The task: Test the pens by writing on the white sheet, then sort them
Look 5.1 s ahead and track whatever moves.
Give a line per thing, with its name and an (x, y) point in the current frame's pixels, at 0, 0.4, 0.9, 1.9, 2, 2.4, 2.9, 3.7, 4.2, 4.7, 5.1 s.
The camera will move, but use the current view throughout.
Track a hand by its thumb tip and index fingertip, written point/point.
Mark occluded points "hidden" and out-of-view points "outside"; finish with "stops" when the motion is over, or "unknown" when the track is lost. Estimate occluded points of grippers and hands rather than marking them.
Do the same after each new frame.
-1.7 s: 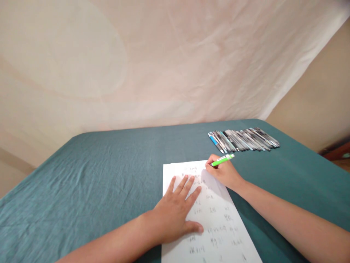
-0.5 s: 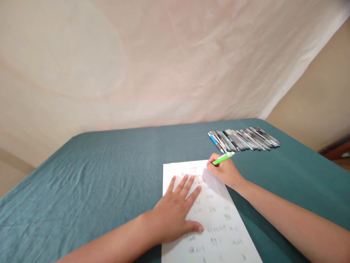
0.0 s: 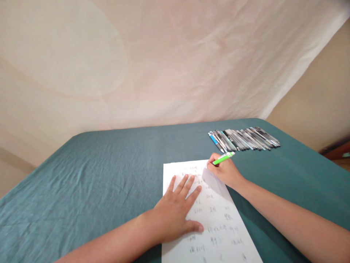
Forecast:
green and white pen: (222, 159) (223, 159) (223, 158) (184, 183) (178, 182) (178, 190) (179, 192) (187, 187) (190, 182) (216, 139) (207, 141)
right hand: (210, 166)/(211, 168) (211, 164)/(212, 167) (212, 164)/(213, 167) (196, 200)/(204, 205) (197, 199)/(199, 204) (196, 199)/(198, 201) (197, 198)/(198, 202) (196, 196)/(200, 203) (198, 195)/(204, 199) (219, 149)/(222, 152) (210, 158)/(210, 156)

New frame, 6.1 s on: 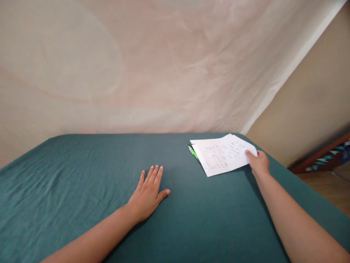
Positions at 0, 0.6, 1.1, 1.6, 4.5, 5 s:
white paper sheets with writing: (221, 153) (219, 154) (219, 154) hidden (39, 205) (90, 123)
right hand: (247, 151)/(252, 151) (257, 152)/(266, 153) (256, 148)/(259, 151) unknown

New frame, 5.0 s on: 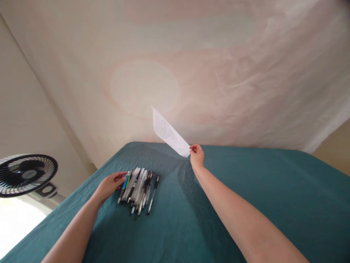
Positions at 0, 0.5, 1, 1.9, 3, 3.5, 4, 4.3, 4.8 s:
white paper sheets with writing: (168, 134) (168, 157) (158, 154) stops
clear pen with black grip: (153, 194) (153, 194) (151, 197) (214, 174) (209, 177) (211, 187) (217, 193) (219, 195) (222, 194)
black pen cap: (157, 180) (157, 180) hidden hidden hidden (200, 184) hidden hidden hidden
left hand: (128, 178)/(128, 174) (128, 179)/(129, 175) (124, 175)/(126, 171) (184, 172)/(193, 167) (212, 188)/(213, 193) (202, 187)/(203, 184) (204, 189)/(203, 194) (205, 191)/(202, 196) (203, 187)/(200, 192)
right hand: (191, 151)/(189, 149) (193, 158)/(189, 159) (159, 186)/(155, 185) (216, 175)/(212, 178) (213, 180)/(211, 180) (210, 188)/(206, 188) (209, 192)/(209, 196) (209, 193)/(211, 198) (208, 191)/(209, 194)

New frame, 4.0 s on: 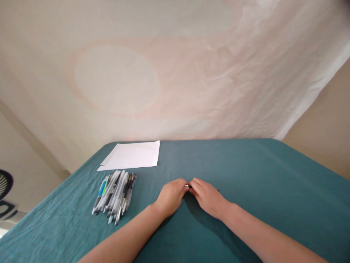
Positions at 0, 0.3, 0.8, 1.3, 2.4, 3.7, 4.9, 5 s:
clear pen with black grip: (201, 188) (203, 189) (205, 189) (206, 189) (200, 184) (200, 184) (199, 182) (197, 182)
left hand: (187, 187)/(186, 192) (187, 188)/(185, 194) (186, 185)/(184, 190) (161, 171)/(161, 167) (160, 182)/(160, 177) (142, 189)/(145, 190) (169, 174)/(175, 167) (177, 178)/(180, 169)
right hand: (191, 190)/(192, 194) (192, 191)/(194, 195) (191, 189)/(192, 191) (193, 188)/(192, 188) (198, 185)/(190, 183) (197, 185)/(191, 183) (196, 183)/(189, 180) (194, 183)/(189, 180)

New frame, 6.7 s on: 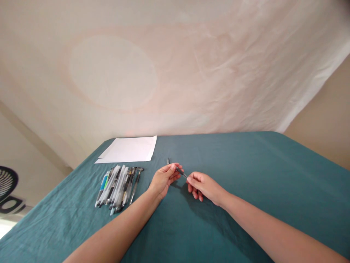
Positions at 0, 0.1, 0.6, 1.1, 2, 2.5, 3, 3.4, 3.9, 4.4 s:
left hand: (177, 166)/(179, 166) (176, 166)/(179, 166) (176, 166)/(178, 165) (177, 167)/(179, 166) (165, 154)/(163, 159) (164, 160)/(163, 159) (167, 162)/(168, 162) (170, 159)/(173, 157) (164, 156)/(166, 155) (162, 161)/(164, 160)

